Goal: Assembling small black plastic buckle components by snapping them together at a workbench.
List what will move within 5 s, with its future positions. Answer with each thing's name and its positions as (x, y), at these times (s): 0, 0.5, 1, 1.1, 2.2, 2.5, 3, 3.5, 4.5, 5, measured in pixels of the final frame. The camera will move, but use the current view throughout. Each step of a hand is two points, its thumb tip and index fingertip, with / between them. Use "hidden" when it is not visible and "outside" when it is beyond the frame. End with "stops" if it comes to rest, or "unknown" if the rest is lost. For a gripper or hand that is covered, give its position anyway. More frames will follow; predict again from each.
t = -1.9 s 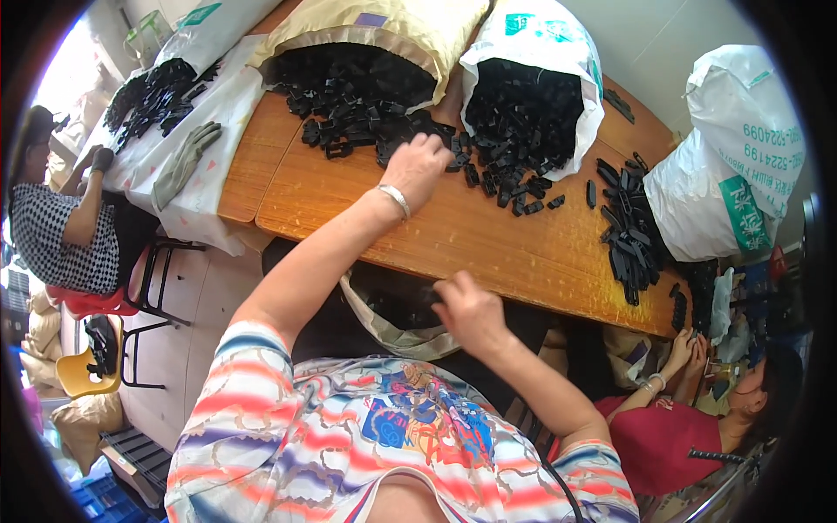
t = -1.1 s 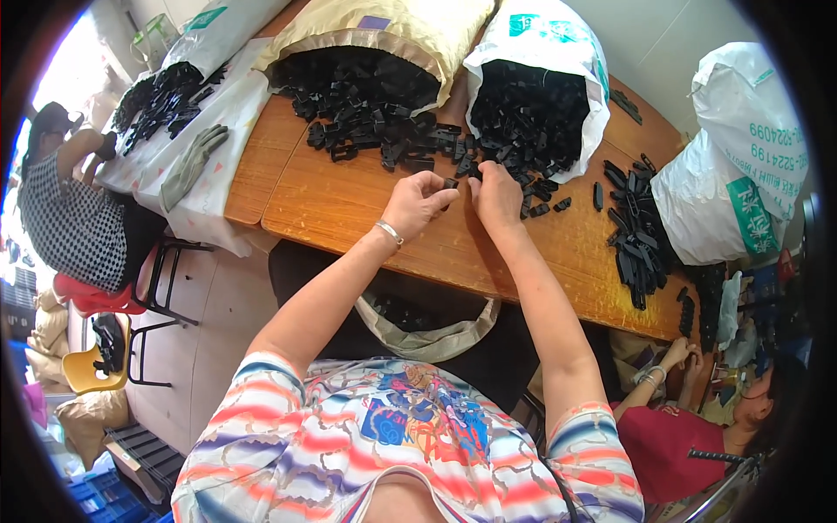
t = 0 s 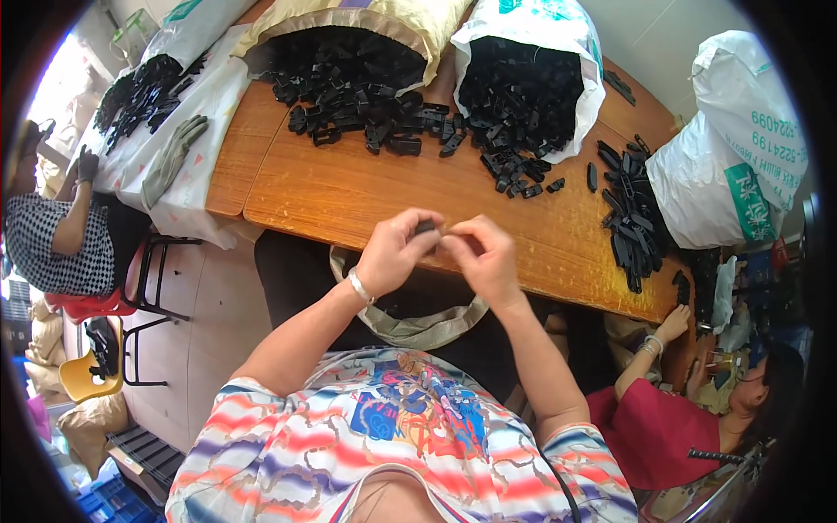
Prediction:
beige woven sack: (418, 311) (418, 311) (418, 311) (418, 311) (418, 311) (418, 311) (418, 311) (418, 311) (394, 306) (397, 313)
black buckle frame: (404, 145) (404, 145) (415, 153) (411, 154) (453, 206) (459, 208) (445, 216) (425, 289) hidden hidden
black buckle insert: hidden (493, 163) (469, 213) (472, 212) (458, 197) (467, 199) (455, 219) (432, 291) hidden hidden
left hand: (437, 237)/(440, 224) (430, 242)/(432, 223) (413, 161)/(412, 143) (407, 163)/(406, 144) (443, 205)/(449, 186) (449, 211)/(453, 195) (443, 223)/(448, 191) (422, 284)/(432, 272) (366, 328)/(349, 321) (370, 369)/(345, 365)
right hand: (445, 242)/(453, 231) (492, 170)/(497, 160) (465, 208)/(471, 199) (470, 209)/(476, 202) (455, 205)/(458, 188) (465, 210)/(468, 188) (457, 232)/(458, 209) (428, 305)/(439, 286) (412, 350)/(421, 350) (433, 382)/(439, 378)

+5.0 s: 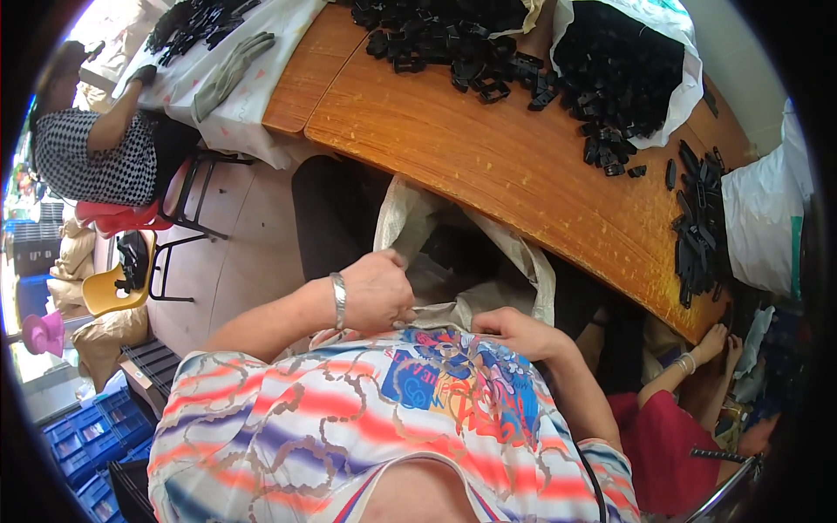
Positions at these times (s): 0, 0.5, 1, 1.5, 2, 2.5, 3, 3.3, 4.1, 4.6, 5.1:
beige woven sack: (460, 265) (463, 262) (481, 261) (481, 273) (469, 282) (474, 283) (462, 268) (463, 268) (475, 268) (474, 272) (469, 272)
left hand: (410, 318)/(384, 309) (406, 292)/(408, 279) (416, 302)/(407, 289) (419, 319)/(412, 308) (412, 327)/(401, 323) (427, 207)/(422, 191) (376, 186)/(379, 182) (371, 190)/(377, 181) (392, 201)/(402, 195) (401, 202)/(394, 194) (405, 212)/(402, 194)
right hand: (471, 345)/(477, 342) (502, 293)/(504, 293) (576, 342)/(576, 341) (565, 353)/(565, 350) (523, 312)/(529, 301) (523, 324)/(529, 314) (539, 281)/(565, 253) (543, 292)/(575, 265) (494, 227)/(501, 207) (415, 322)/(413, 302) (485, 258)/(494, 228)

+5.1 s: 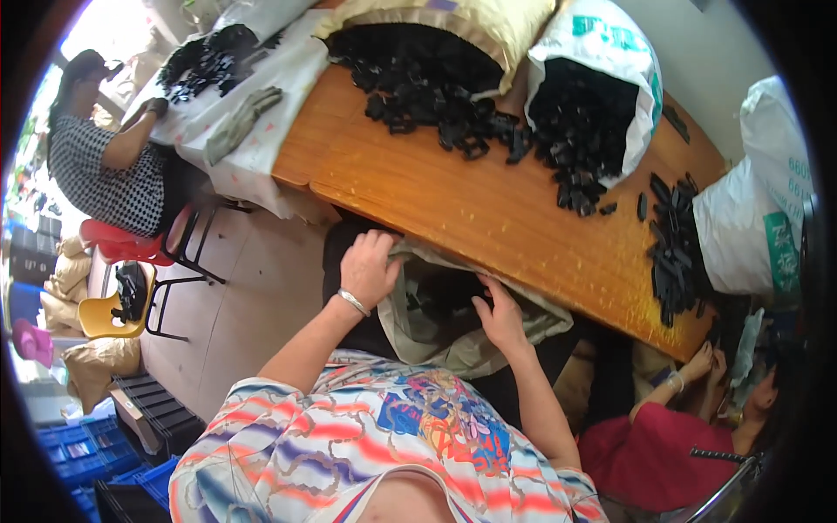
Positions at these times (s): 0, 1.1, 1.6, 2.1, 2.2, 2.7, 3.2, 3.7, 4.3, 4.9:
black buckle frame: hidden (472, 174) (487, 196) (488, 202) (492, 206) (498, 219) (474, 286) hidden hidden hidden
black buckle insert: hidden (565, 192) (541, 212) (511, 207) (506, 208) (508, 221) (479, 288) hidden hidden hidden
black buckle frame: hidden (485, 154) (485, 154) (485, 154) (485, 154) (485, 154) (485, 154) (493, 178) (502, 208) (501, 224)
black buckle insert: hidden hidden hidden hidden hidden hidden hidden (577, 204) (556, 233) (524, 229)
left hand: (398, 259)/(395, 243) (462, 177)/(461, 164) (481, 205)/(488, 184) (484, 210)/(488, 194) (496, 215)/(497, 199) (499, 227)/(500, 204) (457, 301)/(471, 274) (478, 163)/(486, 158) (503, 217)/(507, 196) (501, 235)/(504, 212)
right hand: (473, 300)/(480, 272) (562, 196)/(569, 190) (543, 214)/(542, 200) (517, 214)/(515, 193) (510, 218)/(509, 196) (514, 231)/(509, 204) (485, 301)/(484, 276) (582, 209)/(583, 198) (555, 241)/(557, 220) (524, 238)/(524, 220)

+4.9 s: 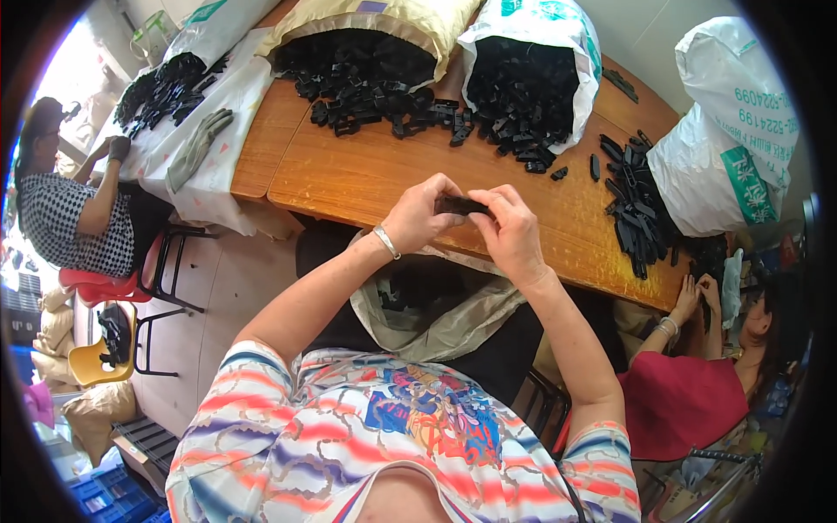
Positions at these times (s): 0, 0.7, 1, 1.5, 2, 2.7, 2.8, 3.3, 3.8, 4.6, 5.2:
black buckle frame: (451, 205) (433, 241) hidden hidden hidden hidden hidden hidden hidden hidden hidden
black buckle insert: (475, 207) (442, 243) hidden hidden hidden hidden hidden hidden hidden hidden hidden
black buckle frame: hidden hidden hidden hidden (414, 162) (447, 182) (444, 184) (447, 194) hidden hidden hidden
black buckle insert: hidden hidden hidden (526, 173) (501, 188) (457, 181) (455, 183) (458, 198) hidden hidden hidden
black buckle frame: hidden hidden hidden (417, 146) (418, 145) (419, 143) (419, 143) (419, 143) (419, 143) (436, 161) (441, 198)
black buckle insert: hidden hidden hidden hidden hidden hidden hidden hidden hidden (480, 168) (456, 199)
left hand: (455, 217)/(454, 195) (439, 248)/(447, 219) (417, 179)/(418, 163) (408, 140)/(402, 138) (412, 156)/(405, 151) (443, 189)/(441, 172) (442, 193)/(440, 172) (443, 203)/(443, 179) (437, 276)/(442, 260) (434, 170)/(433, 154) (450, 208)/(452, 178)
right hand: (477, 215)/(473, 197) (448, 256)/(446, 236) (462, 281)/(462, 261) (527, 179)/(532, 160) (505, 193)/(506, 179) (455, 193)/(458, 174) (452, 196)/(455, 178) (456, 210)/(460, 192) (462, 237)/(467, 238) (482, 176)/(480, 157) (460, 204)/(455, 186)

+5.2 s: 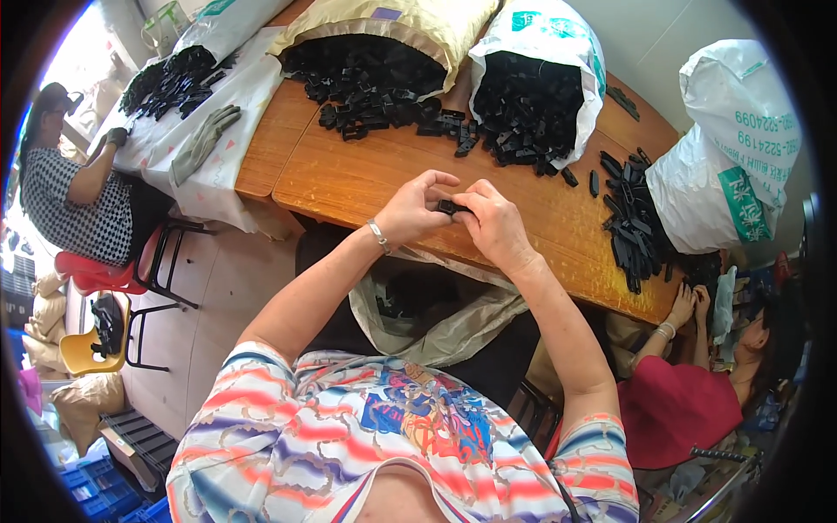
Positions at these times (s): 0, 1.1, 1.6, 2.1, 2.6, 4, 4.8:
black buckle frame: hidden (454, 158) (452, 164) (475, 176) (455, 222) hidden hidden
black buckle insert: hidden (500, 164) (513, 192) (485, 180) (461, 223) hidden hidden
black buckle frame: hidden hidden hidden hidden hidden (457, 200) (438, 247)
black buckle insert: hidden hidden hidden hidden hidden (473, 202) (443, 250)
left hand: (452, 218)/(456, 189) (456, 155)/(449, 151) (448, 170)/(444, 157) (470, 179)/(475, 169) (458, 200)/(458, 201) (457, 211)/(461, 192) (432, 169)/(445, 163)
right hand: (462, 214)/(458, 196) (496, 166)/(503, 159) (507, 200)/(521, 195) (480, 188)/(486, 173) (451, 226)/(469, 215) (477, 207)/(479, 191) (451, 259)/(446, 240)

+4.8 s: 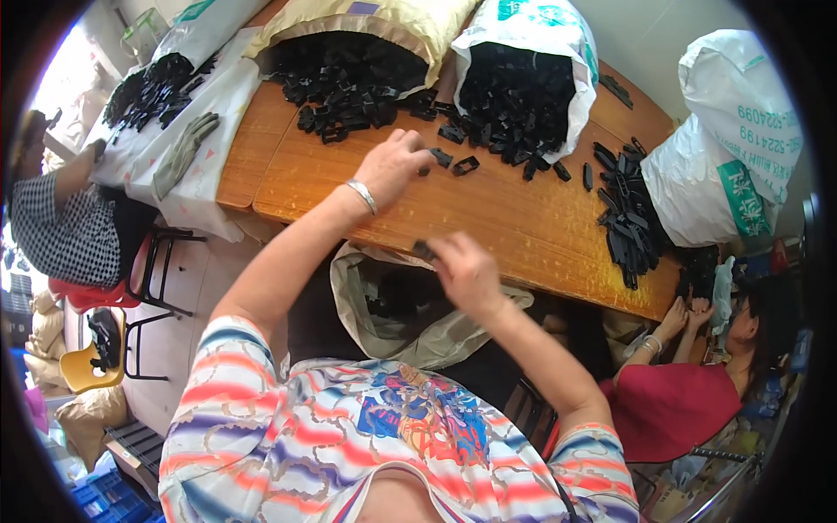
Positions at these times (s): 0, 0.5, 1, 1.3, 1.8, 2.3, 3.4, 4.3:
black buckle frame: (424, 169) (441, 200) (434, 198) (435, 197) (448, 196) (441, 196) hidden hidden
black buckle insert: hidden (529, 167) (450, 192) (450, 196) (459, 193) (447, 197) hidden hidden
black buckle frame: (441, 157) (441, 157) (441, 157) (441, 157) (441, 157) (441, 157) (441, 195) (453, 202)
black buckle insert: hidden hidden hidden hidden hidden hidden (513, 165) (465, 207)
left hand: (415, 169)/(428, 161) (438, 196)/(435, 193) (429, 205)/(427, 186) (430, 213)/(425, 194) (440, 210)/(438, 189) (438, 206)/(439, 187) (439, 201)/(438, 183) (446, 211)/(448, 192)
right hand: (438, 262)/(432, 243) (520, 171)/(536, 169) (450, 199)/(453, 185) (447, 203)/(448, 188) (457, 199)/(461, 183) (454, 208)/(450, 192) (509, 172)/(513, 159) (461, 212)/(464, 197)

